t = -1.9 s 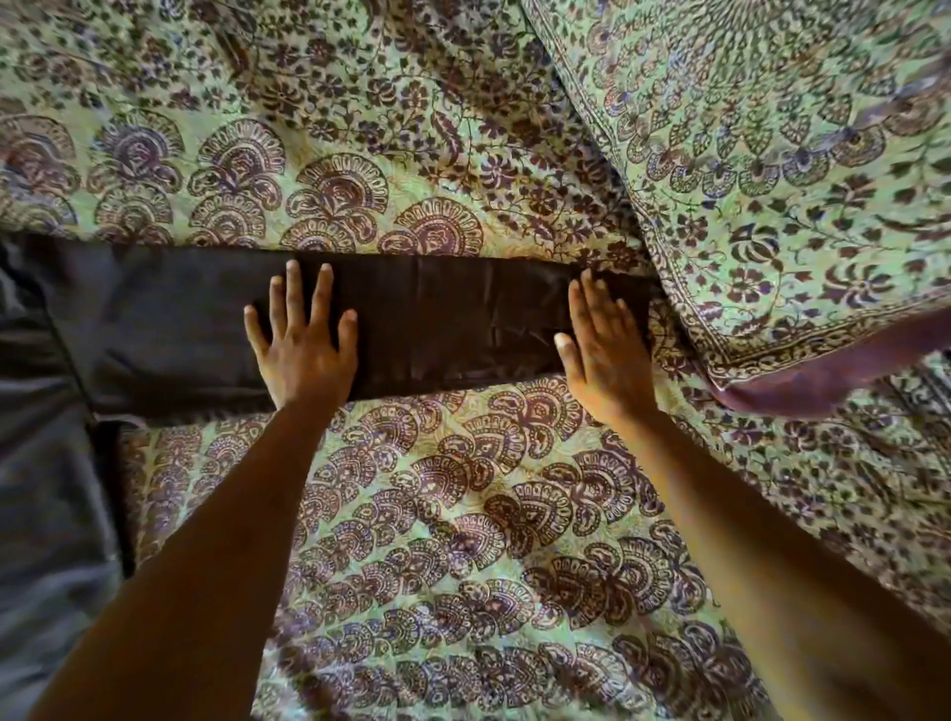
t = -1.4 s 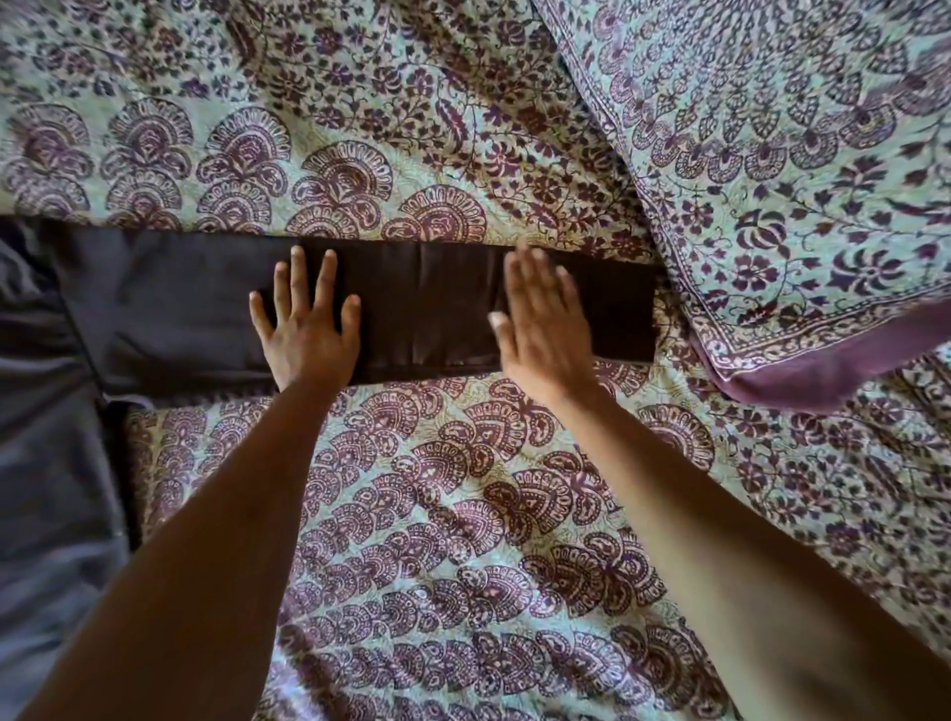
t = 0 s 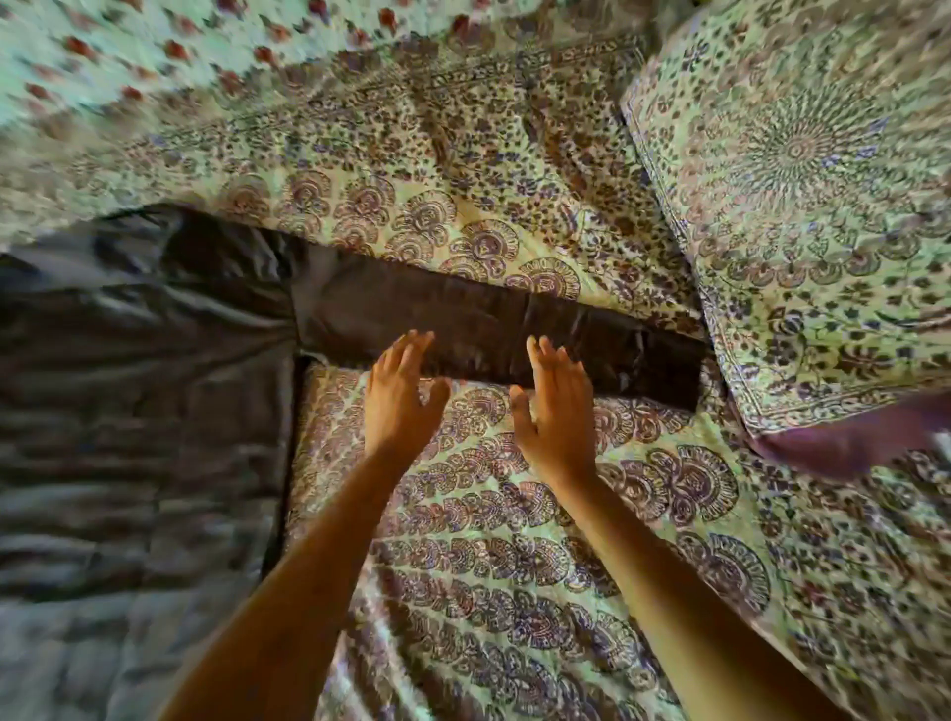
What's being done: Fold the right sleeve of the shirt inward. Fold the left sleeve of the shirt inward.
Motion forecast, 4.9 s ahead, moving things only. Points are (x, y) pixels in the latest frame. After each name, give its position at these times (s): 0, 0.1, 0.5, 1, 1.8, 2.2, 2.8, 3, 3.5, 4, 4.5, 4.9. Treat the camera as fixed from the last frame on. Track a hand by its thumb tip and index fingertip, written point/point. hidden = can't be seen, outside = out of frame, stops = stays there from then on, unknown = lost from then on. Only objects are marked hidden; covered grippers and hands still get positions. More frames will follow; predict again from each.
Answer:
dark brown long-sleeved shirt: (119, 439) (119, 439) (119, 439) (119, 439) (119, 439) (119, 439) outside outside outside outside outside outside
left hand: (444, 382)/(427, 338) (395, 410)/(375, 359) outside unknown
right hand: (519, 385)/(531, 344) (481, 424)/(491, 375) outside/(82, 608) unknown

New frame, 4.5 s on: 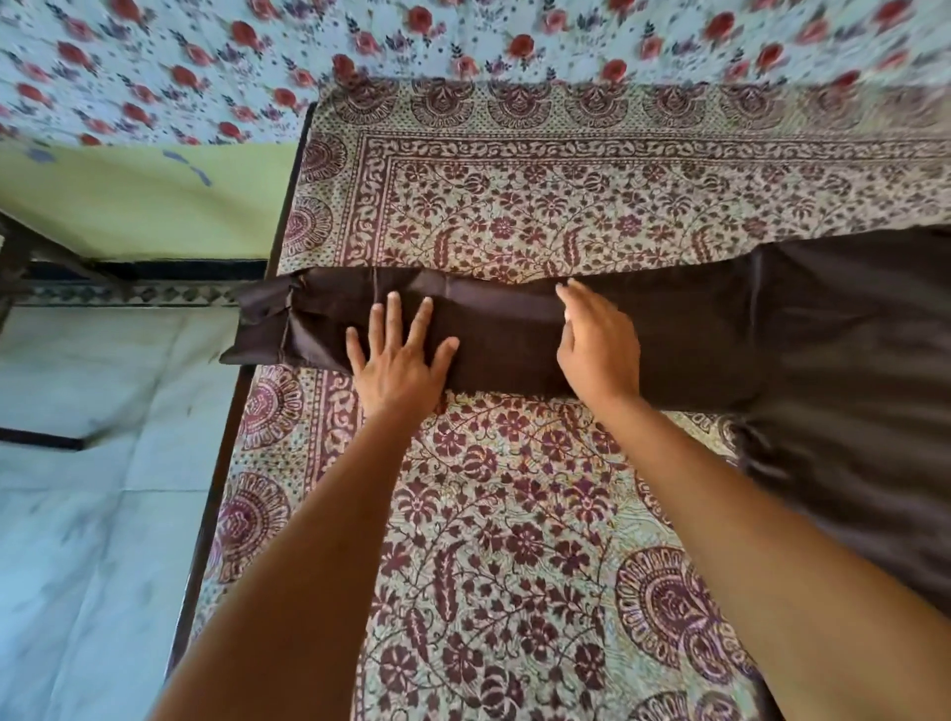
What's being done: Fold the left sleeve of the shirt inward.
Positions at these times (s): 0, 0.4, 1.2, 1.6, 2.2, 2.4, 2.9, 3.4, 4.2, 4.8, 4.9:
dark brown long-sleeved shirt: (862, 387) (813, 342) (744, 370) (734, 368) outside stops
left hand: (449, 338)/(425, 298) (397, 293)/(388, 276) (261, 319)/(227, 316) (218, 344)/(217, 328) (674, 341)/(668, 302) (651, 333)/(631, 289) (756, 301)/(756, 260) (705, 265)/(694, 228) (661, 289)/(645, 249) (512, 300)/(496, 258) (508, 318)/(495, 276)
right hand: (571, 319)/(563, 284) (539, 282)/(548, 278) (464, 329)/(491, 284) (454, 333)/(474, 287) (750, 348)/(773, 311) (790, 365)/(817, 333) (813, 375)/(823, 337) (806, 375)/(848, 340) (760, 360)/(774, 318) (628, 348)/(642, 303) (576, 347)/(590, 303)

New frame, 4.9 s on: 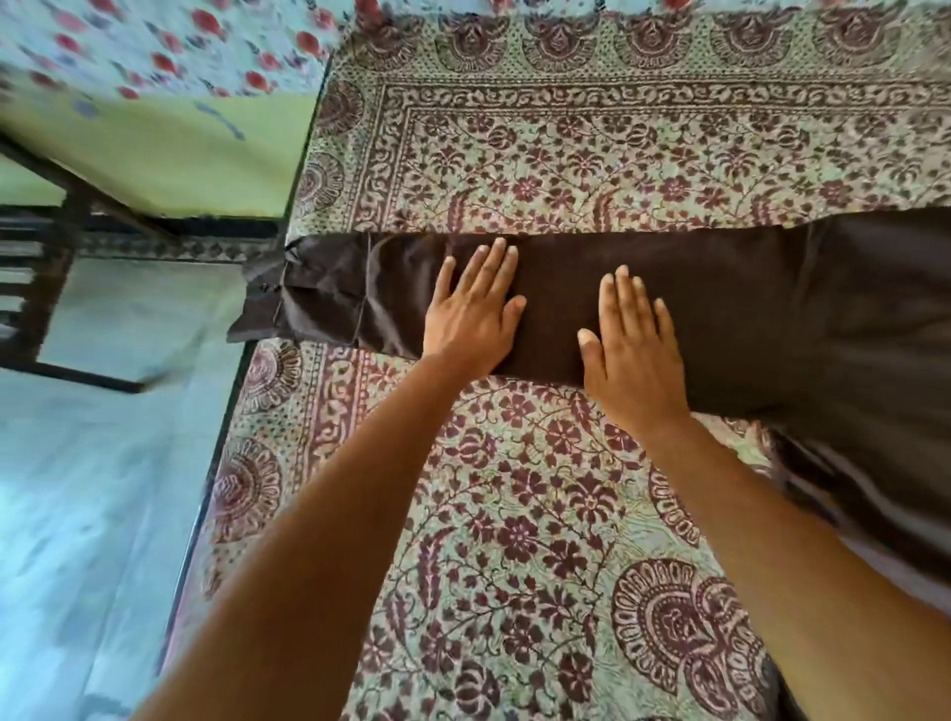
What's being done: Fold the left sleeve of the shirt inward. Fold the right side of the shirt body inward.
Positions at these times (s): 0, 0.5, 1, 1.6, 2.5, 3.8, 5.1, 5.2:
dark brown long-sleeved shirt: (869, 387) (869, 387) (869, 387) (869, 387) (869, 387) outside outside outside
left hand: (517, 293)/(508, 245) (402, 259)/(383, 213) (292, 269)/(277, 239) (457, 408)/(412, 314) outside outside outside outside
right hand: (589, 331)/(612, 280) (526, 333)/(552, 280) (508, 333)/(535, 284) (630, 425)/(666, 346) unknown

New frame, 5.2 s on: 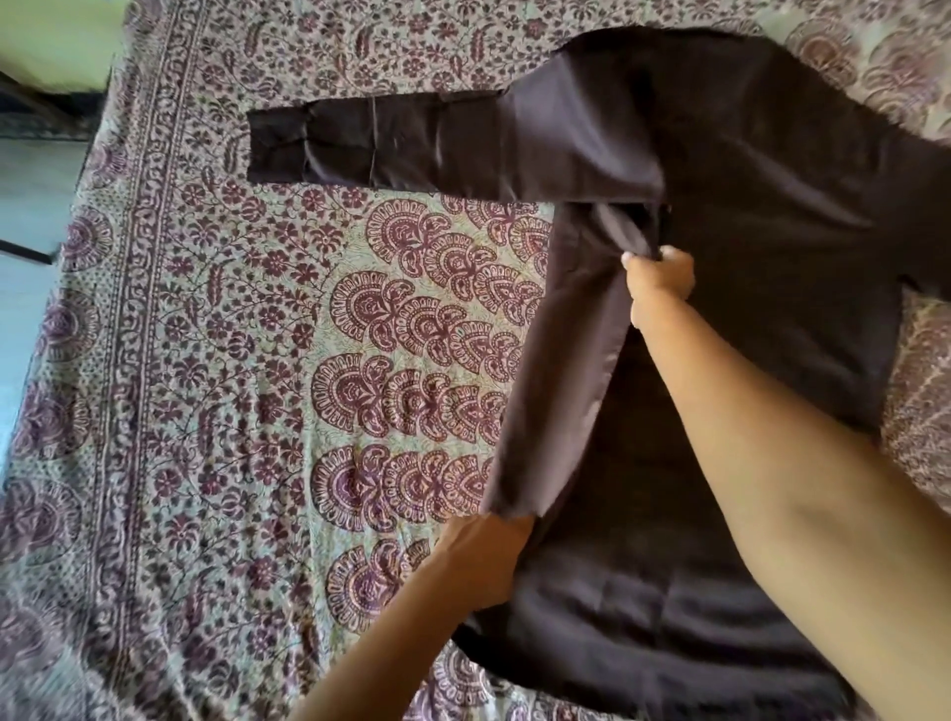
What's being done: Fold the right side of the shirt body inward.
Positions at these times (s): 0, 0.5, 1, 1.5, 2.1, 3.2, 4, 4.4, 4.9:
dark brown long-sleeved shirt: (713, 357) (721, 351) (710, 367) (706, 377) (714, 385) (725, 327) (701, 312) (704, 343) (683, 357)
left hand: (512, 551)/(529, 513) (507, 632)/(531, 586) (477, 658)/(496, 626) (450, 635)/(453, 610) (480, 573)/(473, 565) (485, 218)/(491, 197) (685, 58)/(707, 14) (925, 122)/outside (602, 165)/(619, 164)
right hand: (626, 253)/(638, 252) (605, 381)/(629, 395) (611, 507)/(621, 514) (564, 617)/(565, 613) (567, 597)/(610, 641) (623, 249)/(634, 189) (756, 83)/(704, 96) outside outside

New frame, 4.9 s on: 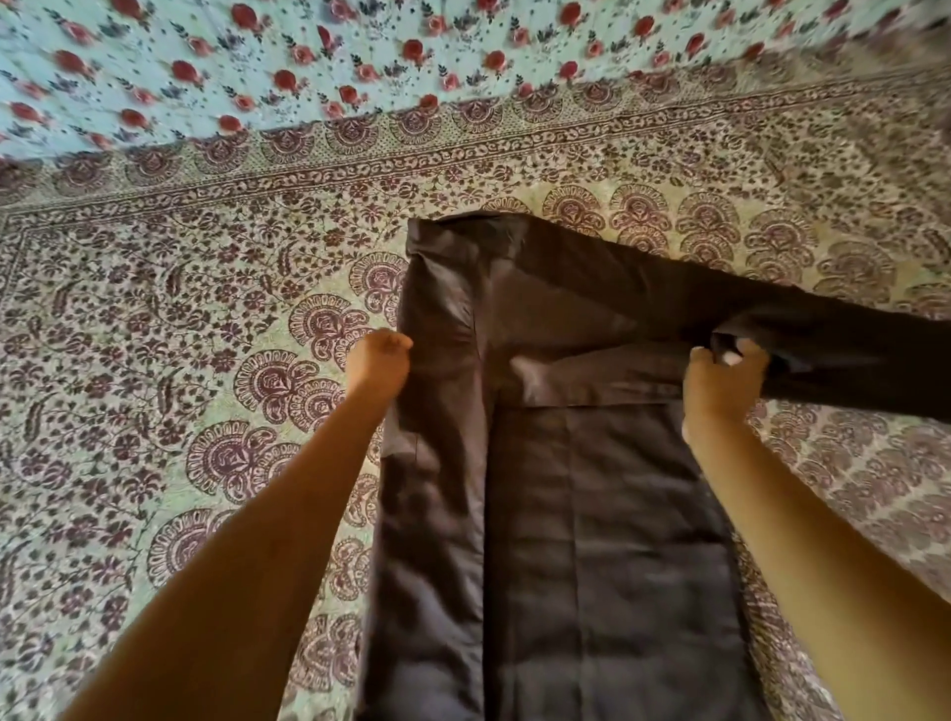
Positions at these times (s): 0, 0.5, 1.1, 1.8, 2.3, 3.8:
dark brown long-sleeved shirt: (565, 476) (553, 429) (548, 416) (572, 455) stops
left hand: (397, 353)/(415, 347) (397, 249)/(419, 214) (400, 215)/(396, 212) (421, 265)/(415, 239) (443, 368)/(438, 336) outside
right hand: (700, 348)/(732, 338) (490, 272)/(492, 246) (478, 254)/(482, 235) (517, 349)/(549, 320) (509, 394)/(531, 355) (436, 532)/(432, 482)

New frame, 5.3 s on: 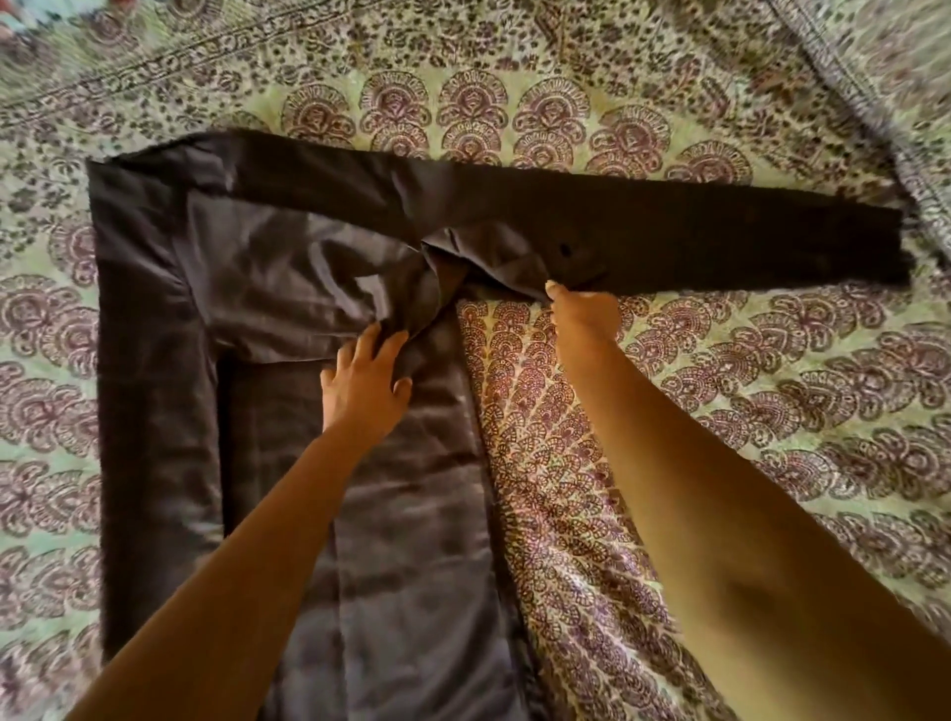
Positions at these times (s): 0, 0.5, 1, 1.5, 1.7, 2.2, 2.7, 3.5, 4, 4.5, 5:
dark brown long-sleeved shirt: (305, 416) (336, 451) (295, 485) (311, 476) (340, 463) (335, 476) (309, 489) (291, 503) (270, 486) (299, 383) (316, 369)
left hand: (406, 377)/(397, 326) (121, 229)/(196, 218) outside outside outside outside outside (146, 708)/(139, 704) (183, 454)/(189, 404) (159, 194)/(148, 169) (209, 268)/(207, 232)
right hand: (548, 279)/(559, 302) (323, 262)/(311, 260) (30, 455)/outside (131, 489)/(142, 451) (209, 544)/(236, 512) (231, 584)/(249, 588) (203, 690)/(221, 678) (280, 639)/(314, 687) (231, 458)/(234, 459) (187, 331)/(193, 285) (219, 332)/(255, 289)

